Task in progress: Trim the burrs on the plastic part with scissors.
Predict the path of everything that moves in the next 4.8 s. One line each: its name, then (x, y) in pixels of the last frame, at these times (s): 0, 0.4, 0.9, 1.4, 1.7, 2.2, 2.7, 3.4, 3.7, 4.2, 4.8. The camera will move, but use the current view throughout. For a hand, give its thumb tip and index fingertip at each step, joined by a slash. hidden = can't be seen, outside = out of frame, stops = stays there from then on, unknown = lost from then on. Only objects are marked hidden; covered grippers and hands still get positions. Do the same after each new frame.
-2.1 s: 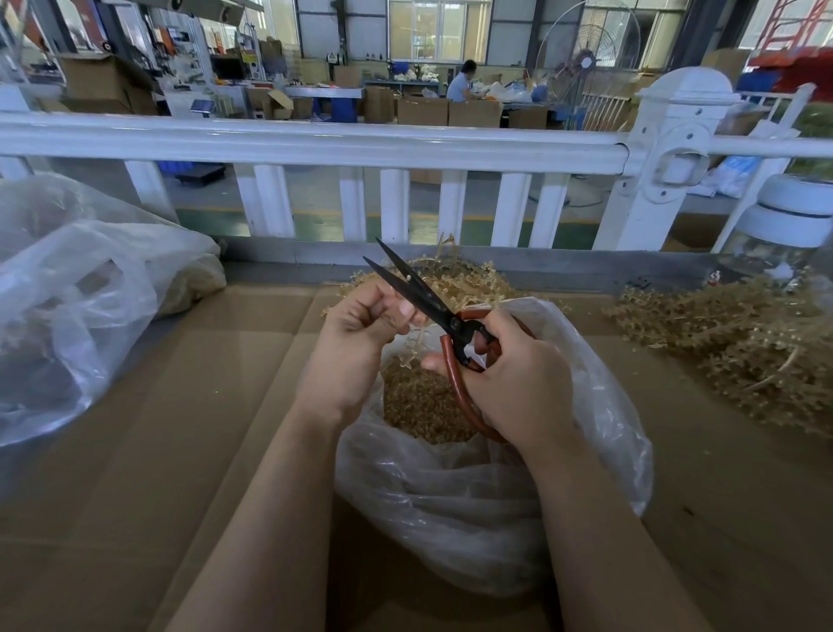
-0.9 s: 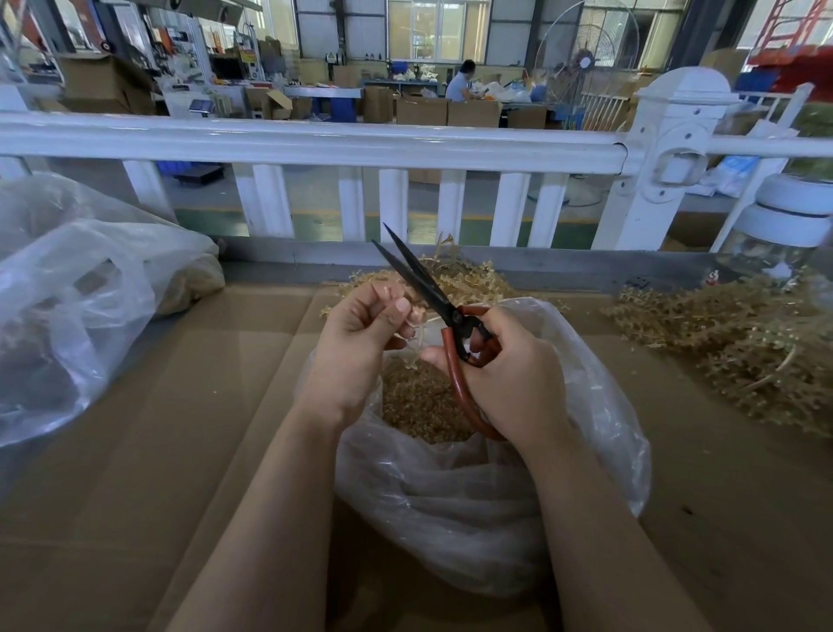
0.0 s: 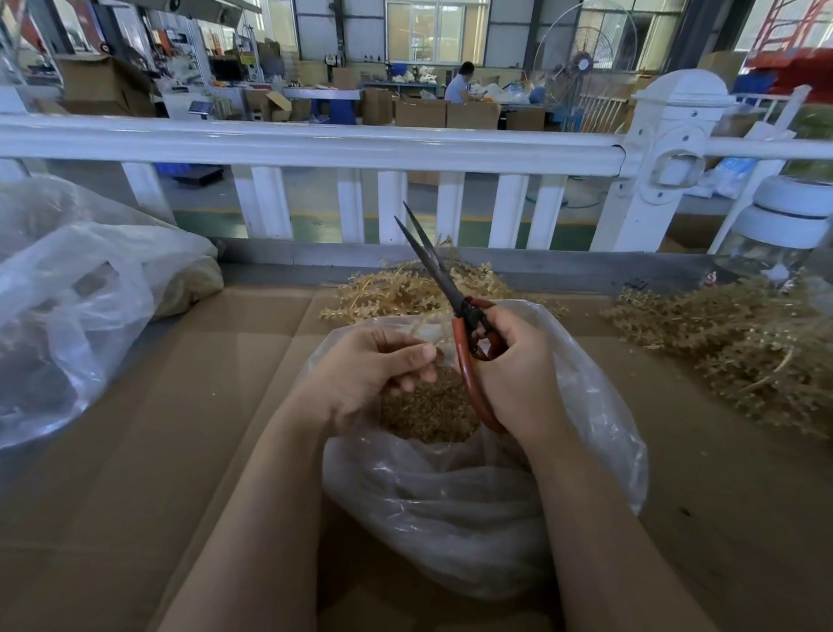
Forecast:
red-handled scissors: (466, 310) (478, 305) (463, 316) (449, 330) stops
golden plastic sprig: (431, 341) (370, 250) (329, 270) (333, 276) (357, 273) (363, 276) (362, 275) (377, 280) (377, 281) (378, 284) (388, 287)
left hand: (437, 355)/(445, 363) (373, 276)/(388, 270) (376, 287)/(386, 284) (378, 288)/(387, 282) (392, 300)/(397, 282) (390, 308)/(394, 296) (391, 309)/(393, 294) (398, 312)/(404, 304) (399, 314)/(403, 304) (397, 315)/(405, 305) (408, 322)/(415, 315)
right hand: (444, 335)/(454, 327) (444, 330)/(463, 319) (436, 341)/(457, 323) (419, 360)/(461, 349) (420, 361)/(461, 348) (416, 360)/(463, 351) (419, 361)/(467, 357) (421, 366)/(462, 354) (420, 366)/(460, 353) (420, 366)/(464, 358) (421, 359)/(471, 359)

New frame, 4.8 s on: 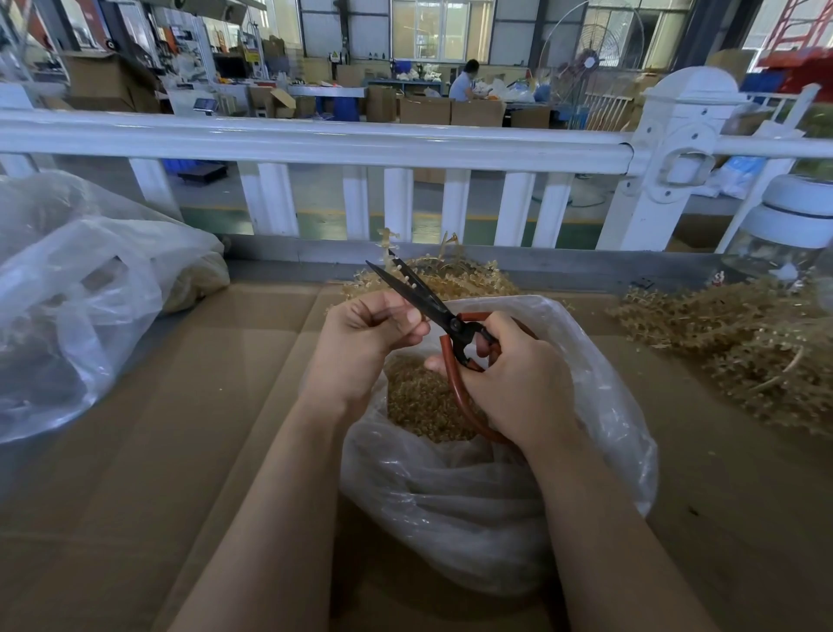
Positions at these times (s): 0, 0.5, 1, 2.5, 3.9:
red-handled scissors: (457, 328) (456, 328) (477, 305) (455, 332) (458, 329)
golden plastic sprig: (396, 283) (383, 278) (429, 327) (404, 307) (406, 307)
left hand: (416, 318)/(424, 311) (404, 311)/(403, 303) (449, 345)/(408, 325) (399, 304)/(411, 312) (409, 302)/(421, 302)
right hand: (429, 355)/(478, 355) (429, 353)/(476, 352) (447, 326)/(461, 334) (422, 363)/(459, 335) (427, 356)/(466, 341)

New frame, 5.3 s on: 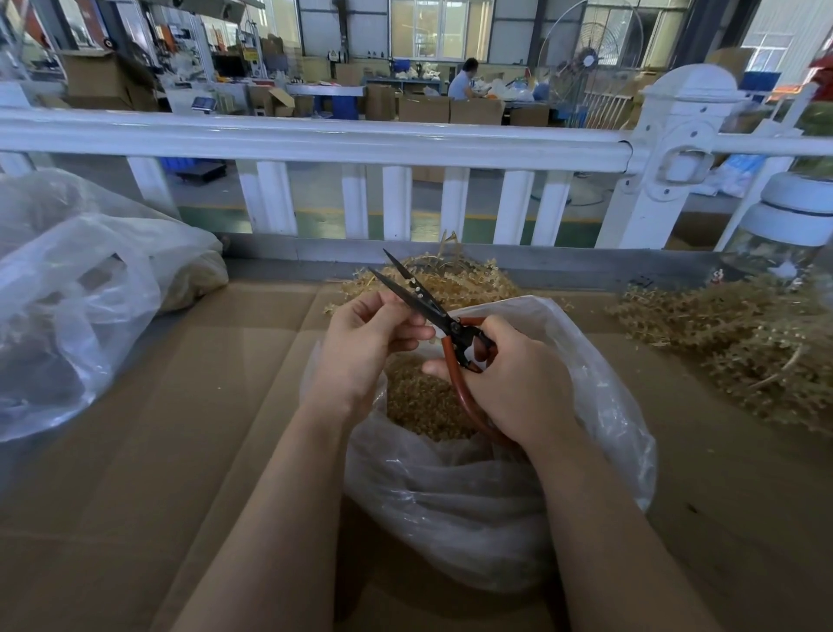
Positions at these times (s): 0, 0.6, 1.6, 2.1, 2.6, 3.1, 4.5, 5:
red-handled scissors: (457, 331) (459, 326) (453, 333) (454, 332) (454, 331) (458, 330) (465, 316) (464, 314)
golden plastic sprig: (411, 310) (410, 309) (417, 321) (417, 322) (417, 320) (412, 312) (410, 313) (425, 321)
left hand: (407, 307)/(420, 311) (404, 297)/(422, 312) (410, 322)/(418, 317) (413, 323)/(416, 317) (413, 321)/(415, 314) (408, 308)/(416, 313) (400, 300)/(406, 304) (419, 298)/(426, 299)
right hand: (425, 362)/(465, 348) (427, 352)/(465, 338) (422, 357)/(462, 339) (422, 361)/(457, 339) (423, 361)/(457, 343) (426, 356)/(460, 339) (430, 339)/(454, 332) (438, 339)/(449, 335)

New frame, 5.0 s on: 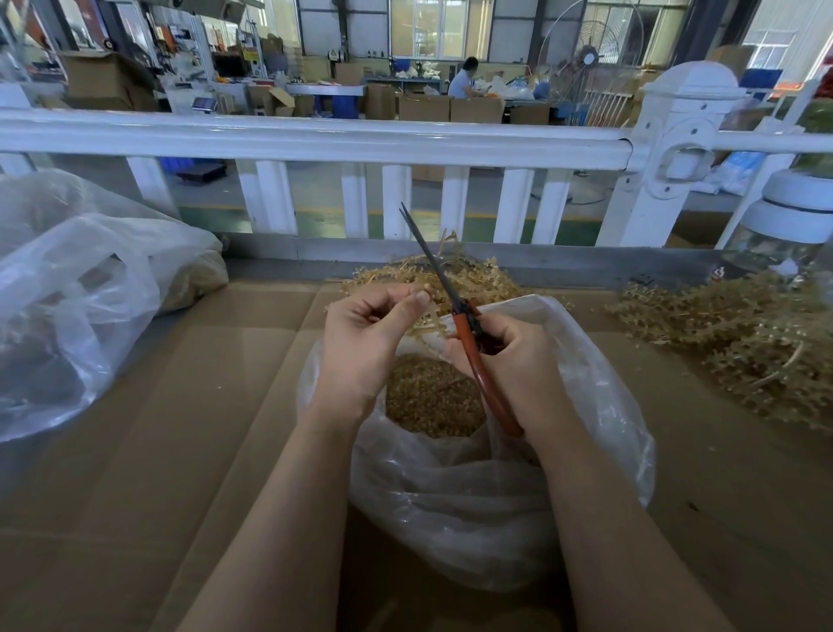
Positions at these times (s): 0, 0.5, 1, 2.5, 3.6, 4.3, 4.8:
red-handled scissors: (463, 313) (538, 280) (522, 287) (453, 329) stops
golden plastic sprig: (424, 319) (472, 305) (456, 310) (365, 275) (368, 276) (374, 279) (379, 285)
left hand: (419, 297)/(425, 298) (408, 283)/(404, 292) (448, 320)/(456, 316) (400, 303)/(405, 291) (398, 300)/(403, 291) (407, 307)/(416, 303) (405, 312)/(417, 310)
right hand: (438, 338)/(449, 334) (493, 305)/(487, 315) (483, 308)/(477, 326) (424, 354)/(462, 341) (425, 354)/(466, 345) (430, 347)/(475, 346) (428, 349)/(468, 340)

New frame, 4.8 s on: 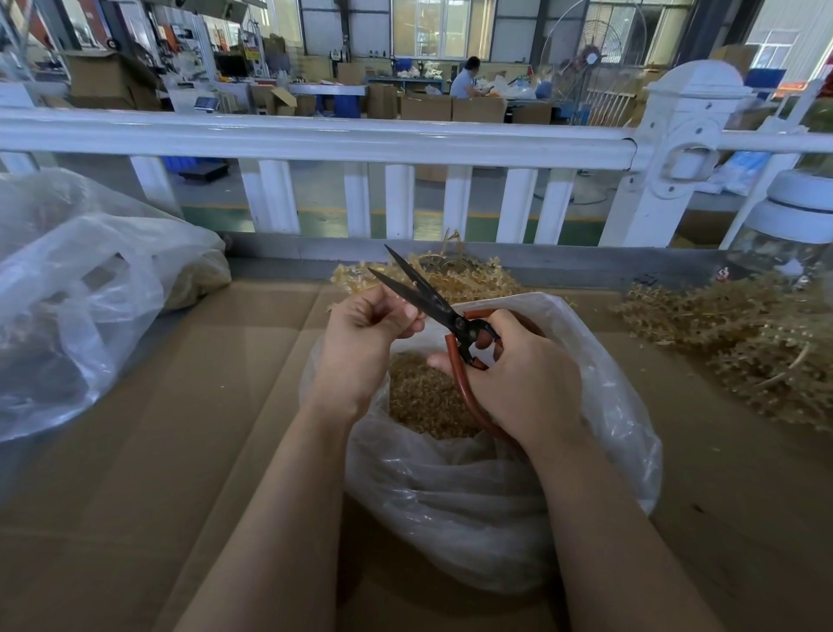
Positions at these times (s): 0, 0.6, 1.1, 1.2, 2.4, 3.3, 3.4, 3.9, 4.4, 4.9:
red-handled scissors: (461, 327) (463, 326) (461, 328) (465, 324) (462, 323) (460, 325) (459, 325) (474, 308) (499, 295) (478, 303)
golden plastic sprig: (383, 284) (385, 284) (376, 287) (374, 287) (387, 290) (383, 288) (381, 289) (406, 309) (432, 314) (385, 289)
left hand: (409, 311)/(420, 310) (415, 316)/(420, 310) (402, 294)/(408, 297) (403, 295)/(405, 294) (413, 296)/(421, 303) (409, 295)/(414, 308) (408, 294)/(415, 305) (428, 316)/(434, 315) (440, 324)/(440, 317) (409, 292)/(395, 291)
right hand: (432, 349)/(472, 340) (432, 346)/(478, 345) (432, 346)/(467, 331) (435, 343)/(470, 332) (433, 345)/(480, 348) (433, 346)/(475, 347) (432, 348)/(471, 344) (449, 329)/(460, 335) (461, 326)/(467, 319) (437, 330)/(464, 314)

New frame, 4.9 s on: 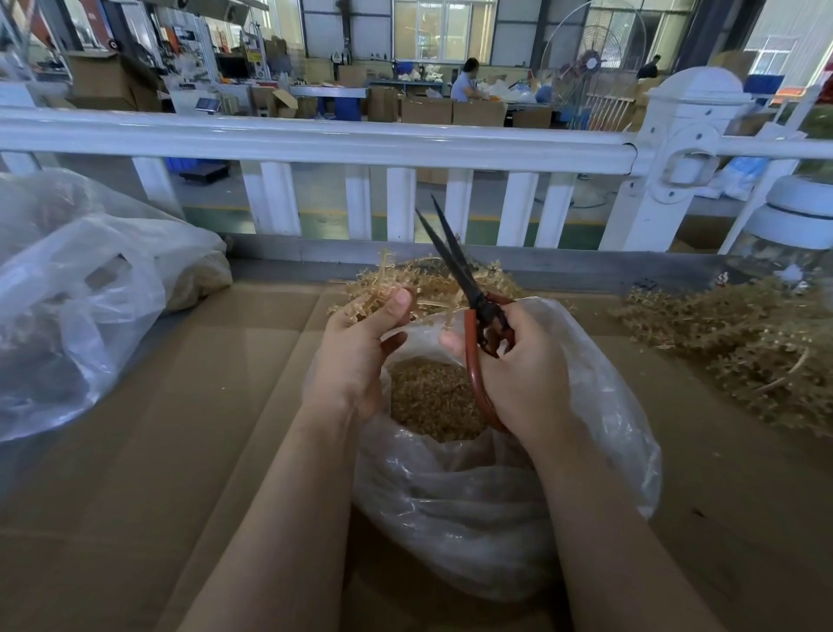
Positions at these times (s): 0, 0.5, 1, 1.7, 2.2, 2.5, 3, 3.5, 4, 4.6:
red-handled scissors: (480, 306) (461, 330) (461, 329) (462, 328) (464, 327) (465, 329) (465, 329) (463, 327) (463, 327) (492, 299)
golden plastic sprig: (388, 292) (387, 292) (387, 294) (393, 296) (395, 295) (388, 288) (395, 295) (393, 292) (377, 287) (413, 304)
left hand: (412, 295)/(398, 293) (410, 296)/(402, 291) (410, 300)/(410, 306) (413, 300)/(421, 291) (414, 296)/(410, 286) (404, 290)/(404, 289) (413, 296)/(421, 280) (411, 295)/(421, 283) (391, 285)/(400, 288) (442, 302)/(440, 307)
right hand: (440, 332)/(466, 317) (428, 358)/(468, 335) (432, 354)/(470, 344) (431, 352)/(468, 337) (435, 353)/(466, 335) (435, 353)/(467, 336) (435, 353)/(471, 347) (433, 357)/(469, 342) (432, 355)/(455, 346) (455, 331)/(457, 325)

